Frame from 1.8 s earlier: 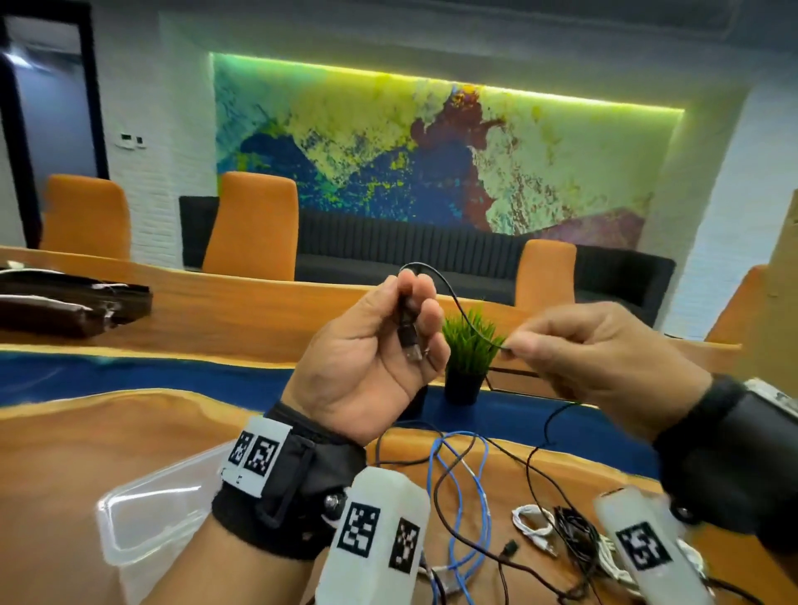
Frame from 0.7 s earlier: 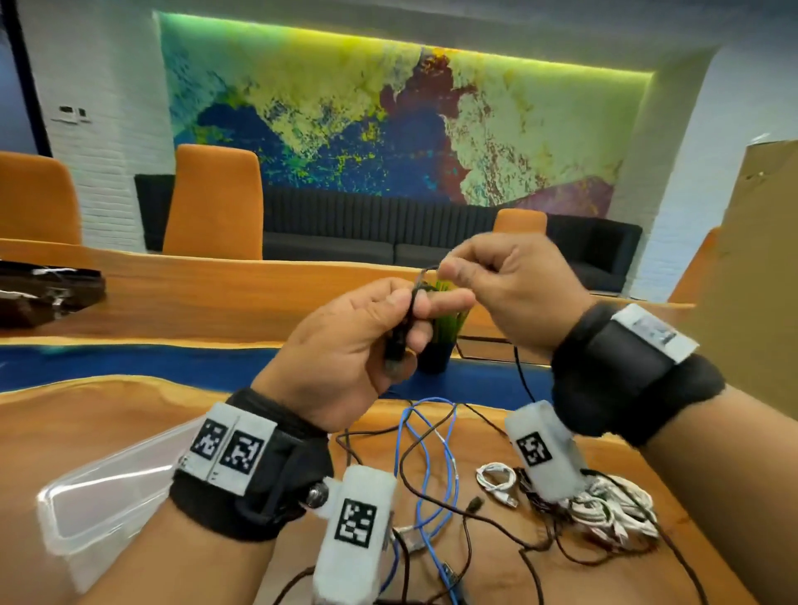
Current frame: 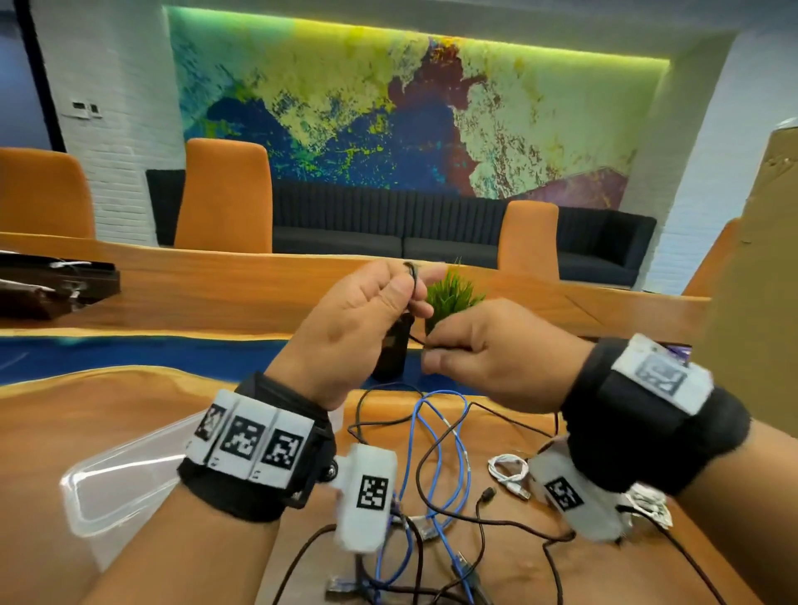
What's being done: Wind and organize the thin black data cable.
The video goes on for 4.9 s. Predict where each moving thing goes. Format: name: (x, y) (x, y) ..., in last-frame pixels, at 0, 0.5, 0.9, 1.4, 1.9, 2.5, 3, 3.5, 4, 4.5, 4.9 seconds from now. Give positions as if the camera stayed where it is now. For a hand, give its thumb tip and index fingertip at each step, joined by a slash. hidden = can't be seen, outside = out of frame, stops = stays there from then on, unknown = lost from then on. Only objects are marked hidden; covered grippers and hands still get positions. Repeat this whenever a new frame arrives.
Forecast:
thin black data cable: (411, 306) (403, 308) (416, 313) (363, 282) (412, 297) (479, 356) (497, 359) (459, 336) (477, 353) (477, 344) (488, 335)
left hand: (409, 281)/(423, 309) (402, 276)/(423, 305) (413, 299)/(431, 316) (334, 252)/(346, 257) (388, 274)/(407, 298) (465, 326)/(481, 353) (472, 330)/(481, 348) (441, 312)/(445, 331) (463, 333)/(475, 350) (459, 326)/(471, 342) (462, 318)/(481, 335)
right hand: (422, 357)/(437, 373) (420, 375)/(436, 390) (458, 283)/(454, 298) (458, 342)/(449, 359) (460, 345)/(444, 351) (495, 346)/(496, 336) (542, 349)/(481, 331) (497, 356)/(491, 342) (499, 364)/(492, 360) (526, 337)/(521, 326) (519, 351)/(475, 343)

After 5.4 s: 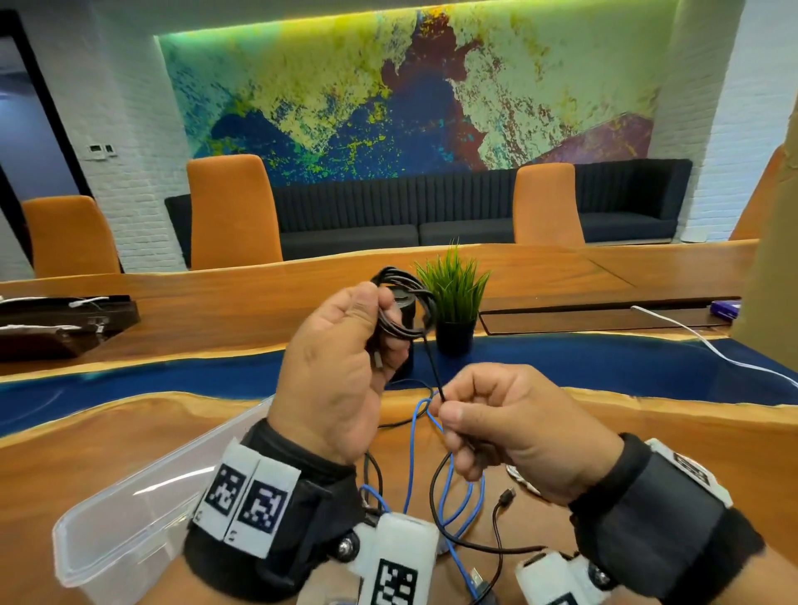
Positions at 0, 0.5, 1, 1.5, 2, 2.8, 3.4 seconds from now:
thin black data cable: (404, 306) (474, 357) (469, 354) (464, 352) (457, 343) (468, 349) (471, 341)
left hand: (372, 286)/(395, 300) (450, 333)/(465, 356) (458, 343)/(461, 310) (454, 349)/(455, 310) (431, 318)/(425, 314) (455, 348)/(468, 342) (456, 334)/(461, 311)
right hand: (442, 406)/(437, 404) (467, 357)/(478, 370) (475, 338)/(473, 350) (487, 338)/(472, 350) (489, 340)/(469, 346) (480, 345)/(462, 334) (486, 340)/(468, 353)

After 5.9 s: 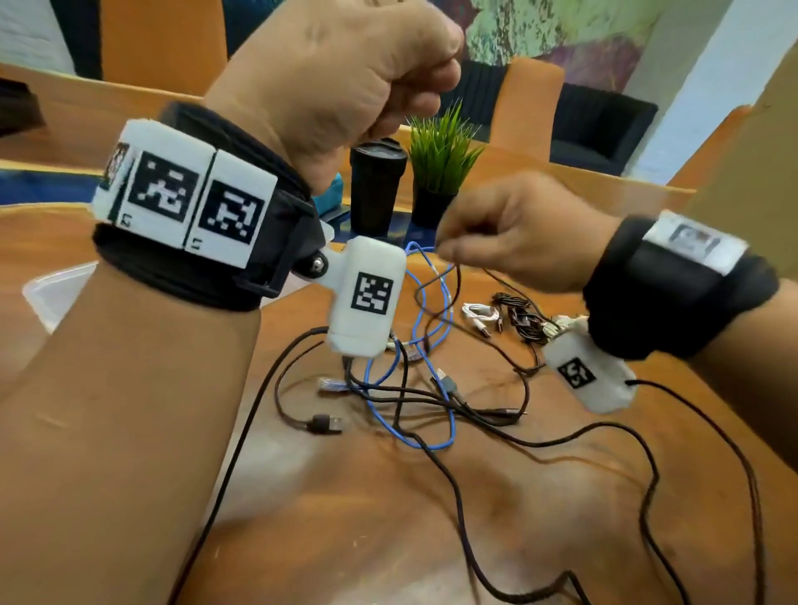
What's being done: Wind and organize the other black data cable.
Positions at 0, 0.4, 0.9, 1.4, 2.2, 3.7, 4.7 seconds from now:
short black USB cable: (405, 343) outside (499, 57) (479, 100) (476, 124) (498, 145) (476, 154)
left hand: (442, 63)/(455, 72) (415, 101)/(447, 103) (353, 87)/(383, 94) (408, 85)/(435, 97) (446, 111)/(468, 120) (473, 141)/(476, 169) (447, 152)/(454, 162)
right hand: (441, 248)/(437, 252) outside (622, 49)/(622, 56) (524, 129)/(555, 48) (466, 180)/(461, 202) (488, 151)/(472, 141) (491, 177)/(481, 185)

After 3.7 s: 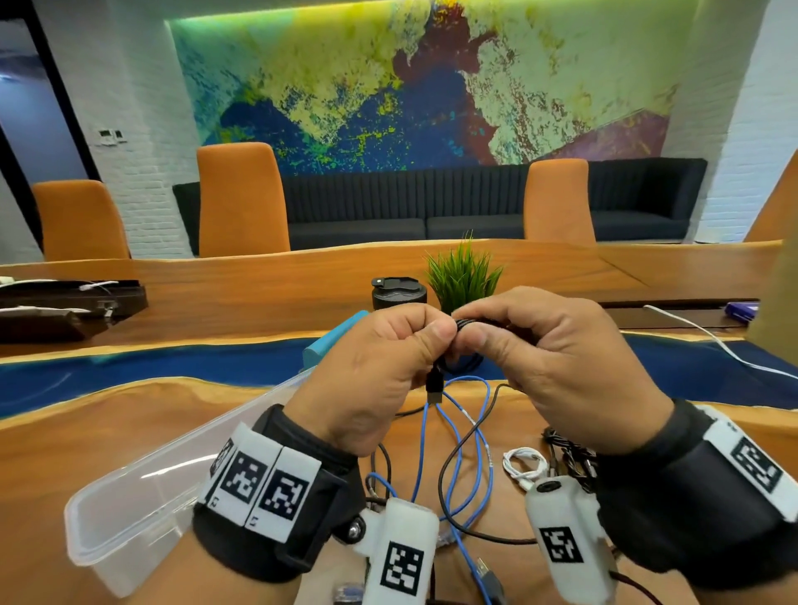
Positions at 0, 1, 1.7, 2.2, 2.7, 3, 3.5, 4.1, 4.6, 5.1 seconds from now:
short black USB cable: (456, 352) (454, 337) (467, 327) (455, 316) (447, 318) (468, 330) (460, 324) (471, 346) (443, 329) (464, 351)
left hand: (450, 320)/(462, 344) (432, 327)/(442, 334) (440, 319)/(451, 318) (424, 311)/(431, 309) (423, 311)/(430, 313) (444, 323)/(452, 323) (433, 308)/(446, 312) (450, 324)/(460, 332) (419, 312)/(426, 315) (457, 328)/(450, 318)
right hand: (467, 329)/(451, 319) (494, 329)/(486, 337) (483, 313)/(465, 316) (461, 343)/(465, 302) (501, 332)/(490, 333) (504, 311)/(510, 302) (480, 361)/(446, 341) (472, 342)/(474, 353) (480, 321)/(477, 318) (471, 336)/(473, 346)

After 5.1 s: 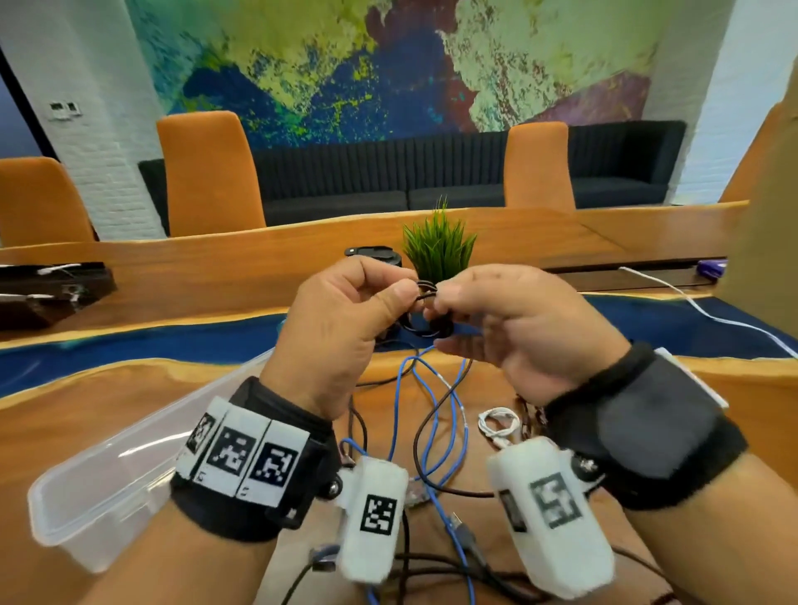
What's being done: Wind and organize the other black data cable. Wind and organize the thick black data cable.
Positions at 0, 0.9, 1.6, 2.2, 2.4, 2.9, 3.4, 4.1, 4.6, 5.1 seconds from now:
short black USB cable: (426, 311) (441, 333) (429, 294) (455, 300) (489, 314) (518, 391) stops
thick black data cable: (455, 493) (455, 493) (455, 493) (455, 493) (455, 493) (455, 493) (455, 493) (447, 551) (486, 481) (476, 315)
left hand: (420, 288)/(414, 278) (429, 318)/(426, 320) (416, 280)/(423, 256) (430, 279)/(439, 257) (395, 256)/(397, 233) (364, 234)/(372, 221) (373, 241)/(389, 239) (374, 255)/(389, 253) (391, 284)/(411, 286) (386, 272)/(412, 286)
right hand: (435, 295)/(437, 305) (444, 292)/(442, 302) (427, 290)/(441, 309) (461, 297)/(470, 296) (493, 308)/(501, 309) (501, 361)/(493, 351) outside (441, 550)/(469, 530) (458, 445)/(465, 455) (397, 259)/(412, 260)

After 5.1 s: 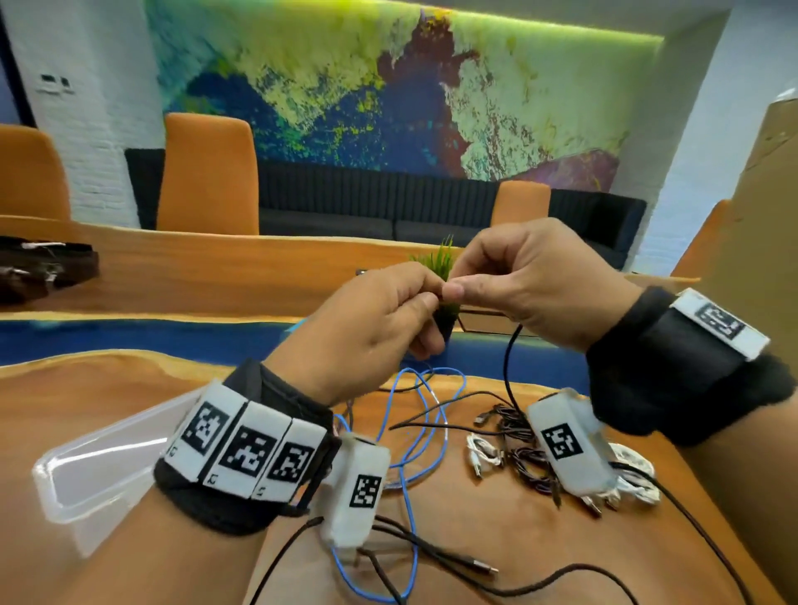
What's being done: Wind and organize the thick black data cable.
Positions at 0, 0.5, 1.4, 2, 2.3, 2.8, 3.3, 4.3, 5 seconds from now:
thick black data cable: (509, 343) (443, 261) (483, 292) (493, 298) (436, 276) (455, 339) (426, 325) (450, 317) (471, 316)
left hand: (429, 298)/(450, 312) (431, 279)/(441, 288) (457, 313)/(482, 323) (461, 315)/(479, 328) (412, 266)/(439, 274) (446, 314)/(458, 338) (435, 286)/(441, 297) (441, 330)/(451, 340) (451, 309)/(443, 297)
right hand: (443, 288)/(454, 291) (462, 259)/(460, 262) (500, 276)/(497, 282) (506, 273)/(493, 279) (457, 318)/(443, 323) (459, 307)/(466, 318) (420, 356)/(425, 375) (461, 305)/(460, 322) (480, 287)/(465, 294)

